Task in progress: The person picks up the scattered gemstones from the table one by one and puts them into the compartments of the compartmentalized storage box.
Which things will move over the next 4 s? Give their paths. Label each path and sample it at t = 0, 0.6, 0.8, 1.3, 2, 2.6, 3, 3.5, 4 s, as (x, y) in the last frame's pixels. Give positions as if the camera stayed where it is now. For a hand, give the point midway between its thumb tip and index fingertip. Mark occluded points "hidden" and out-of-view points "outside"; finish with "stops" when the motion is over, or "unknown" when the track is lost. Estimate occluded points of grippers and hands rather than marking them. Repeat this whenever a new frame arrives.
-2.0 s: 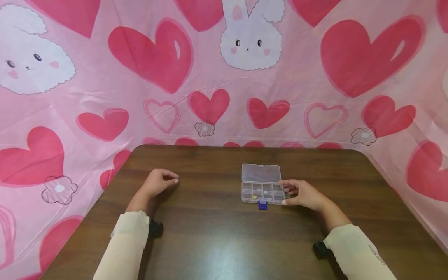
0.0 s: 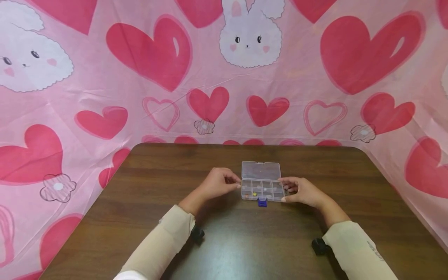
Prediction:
small pale gemstone: (240, 185) (247, 186) (249, 187) (250, 186) (255, 188) (261, 188) (265, 188) (271, 190) (274, 191)
left hand: (240, 186) (247, 188) (249, 188) (251, 188) (256, 190) (263, 190) (267, 190) (273, 193) (276, 193)

